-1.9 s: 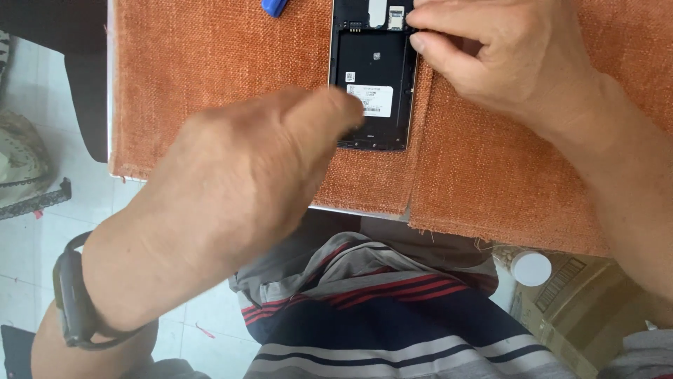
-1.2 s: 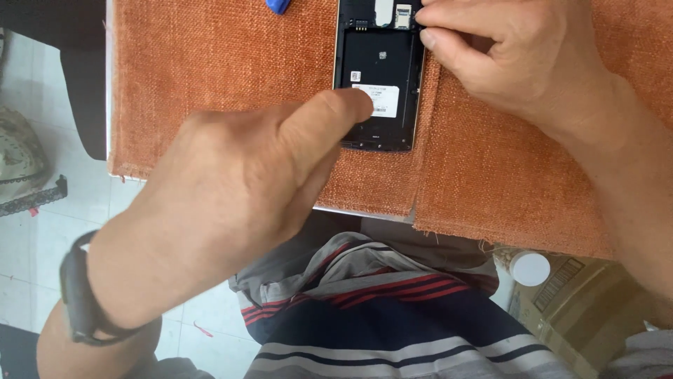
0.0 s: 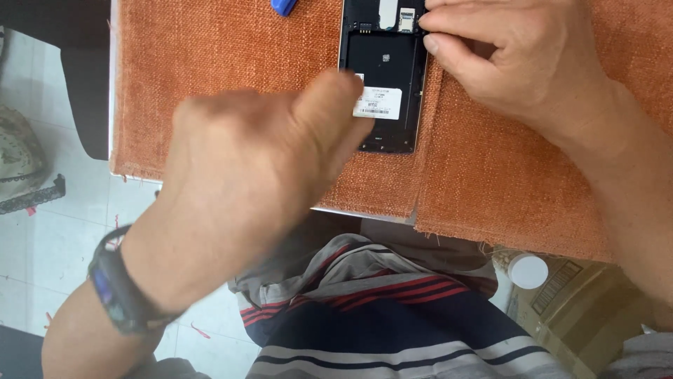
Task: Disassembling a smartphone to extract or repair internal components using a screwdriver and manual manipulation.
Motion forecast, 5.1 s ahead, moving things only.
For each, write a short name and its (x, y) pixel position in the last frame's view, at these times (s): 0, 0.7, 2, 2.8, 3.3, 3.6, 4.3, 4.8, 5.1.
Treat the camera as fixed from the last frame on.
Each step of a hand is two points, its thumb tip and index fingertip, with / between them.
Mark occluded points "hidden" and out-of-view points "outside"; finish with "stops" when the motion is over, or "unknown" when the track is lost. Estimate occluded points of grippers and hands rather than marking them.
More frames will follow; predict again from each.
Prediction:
small black precision screwdriver: hidden hidden hidden hidden (324, 140) hidden hidden hidden (355, 132)
left hand: (340, 115)/(327, 128) (330, 116)/(326, 124) (340, 144)/(368, 110) (342, 128)/(306, 135) (312, 143)/(323, 109) (328, 125)/(291, 151) (351, 121)/(320, 128) (290, 156)/(361, 141) (324, 133)/(339, 128)
right hand: (434, 19)/(430, 29) (430, 18)/(424, 26) (426, 20)/(423, 25) (427, 18)/(424, 26) (414, 33)/(417, 44) (400, 67)/(409, 76) (406, 57)/(408, 69) stops

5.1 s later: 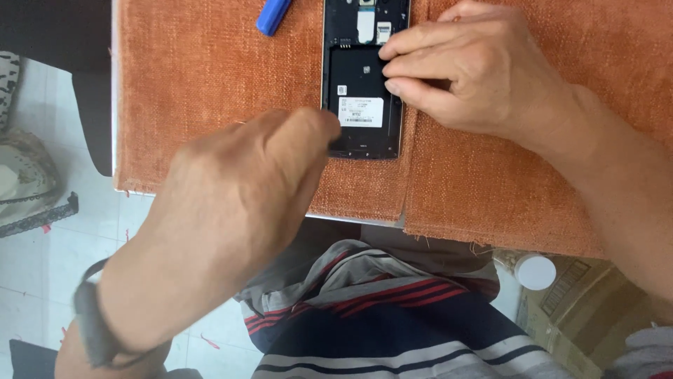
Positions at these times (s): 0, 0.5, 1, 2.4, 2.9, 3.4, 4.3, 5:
small black precision screwdriver: (334, 141) (325, 147) (315, 154) hidden hidden hidden hidden hidden
left hand: (305, 144)/(318, 138) (288, 142)/(315, 153) (299, 146)/(322, 107) (315, 128)/(280, 157) (307, 147)/(325, 155) (301, 142)/(320, 144) (338, 124)/(319, 116) (307, 140)/(312, 142)

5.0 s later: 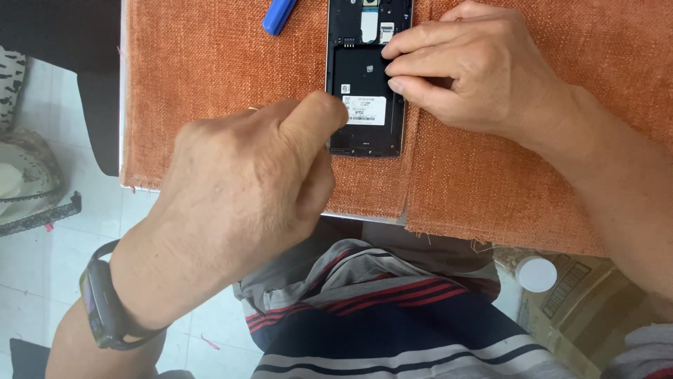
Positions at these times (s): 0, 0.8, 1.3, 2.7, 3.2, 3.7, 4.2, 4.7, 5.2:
small black precision screwdriver: hidden hidden (338, 127) hidden (339, 139) (334, 134) (333, 131) (333, 129) (306, 145)
left hand: (311, 134)/(316, 136) (318, 124)/(312, 130) (336, 123)/(326, 117) (302, 149)/(332, 142) (325, 148)/(343, 118) (326, 142)/(338, 123) (319, 112)/(313, 87) (334, 131)/(322, 123) (325, 139)/(305, 106)

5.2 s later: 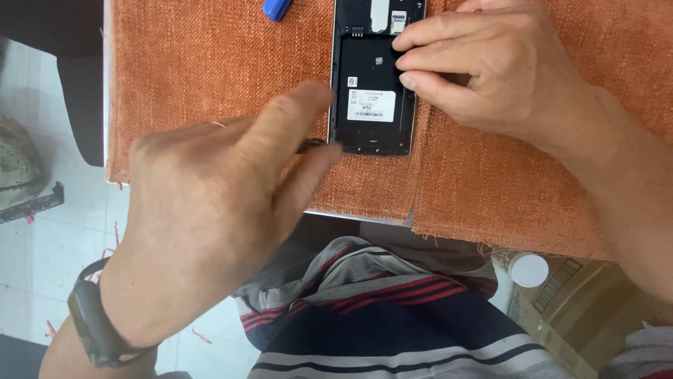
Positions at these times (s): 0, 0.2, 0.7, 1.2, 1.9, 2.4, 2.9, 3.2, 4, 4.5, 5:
small black precision screwdriver: (312, 144) hidden hidden hidden (348, 130) hidden hidden hidden hidden (322, 145) (328, 140)
left hand: (333, 138)/(313, 102) (316, 118)/(312, 135) (307, 128)/(328, 143) (312, 134)/(342, 140) (336, 128)/(332, 126) (292, 168)/(378, 145) (321, 141)/(358, 123) (318, 143)/(349, 124) (304, 154)/(301, 171) (297, 143)/(273, 162) (339, 123)/(260, 138)

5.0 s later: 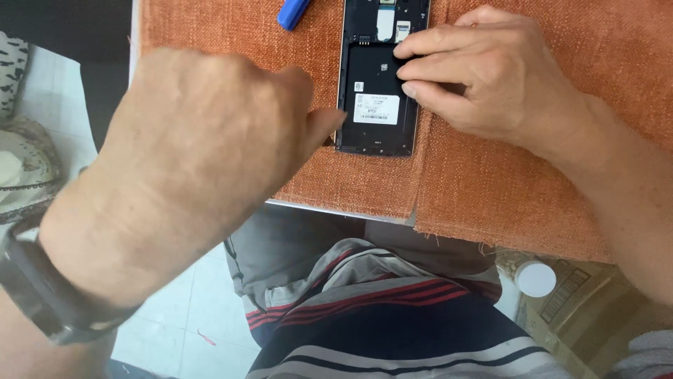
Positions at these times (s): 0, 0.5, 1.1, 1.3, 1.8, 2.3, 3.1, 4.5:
small black precision screwdriver: (332, 138) hidden hidden hidden hidden hidden hidden (297, 141)
left hand: (343, 122)/(269, 134) (331, 118)/(343, 120) (356, 119)/(351, 125) (358, 122)/(354, 126) (337, 171)/(350, 162) (342, 132)/(319, 148) (341, 123)/(351, 123) (335, 122)/(308, 92)
right hand: (405, 68)/(403, 78) (406, 71)/(403, 72) (426, 61)/(408, 73) (423, 61)/(407, 73) (411, 69)/(406, 76) (409, 70)/(405, 73) stops

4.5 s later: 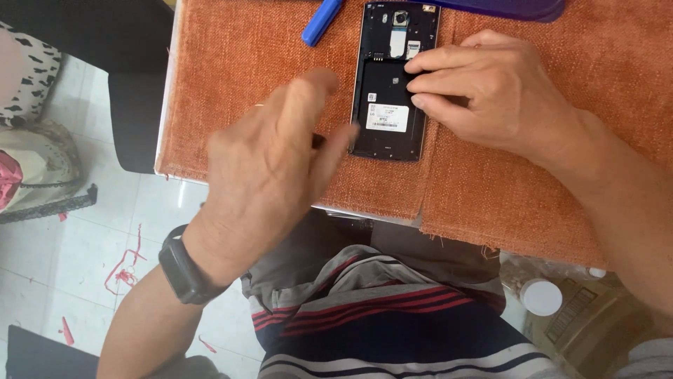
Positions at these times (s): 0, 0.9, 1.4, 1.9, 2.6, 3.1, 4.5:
small black precision screwdriver: (318, 141) (333, 149) (328, 137) (322, 139) hidden hidden hidden
left hand: (351, 127)/(330, 98) (345, 138)/(356, 97) (353, 128)/(349, 91) (347, 130)/(334, 92) (348, 142)/(366, 135) (329, 140)/(359, 144) (343, 117)/(377, 98)
right hand: (415, 84)/(410, 90) (416, 84)/(409, 87) (415, 81)/(410, 88) (416, 81)/(410, 90) (415, 81)/(414, 91) (413, 84)/(411, 90) (431, 83)/(423, 94)

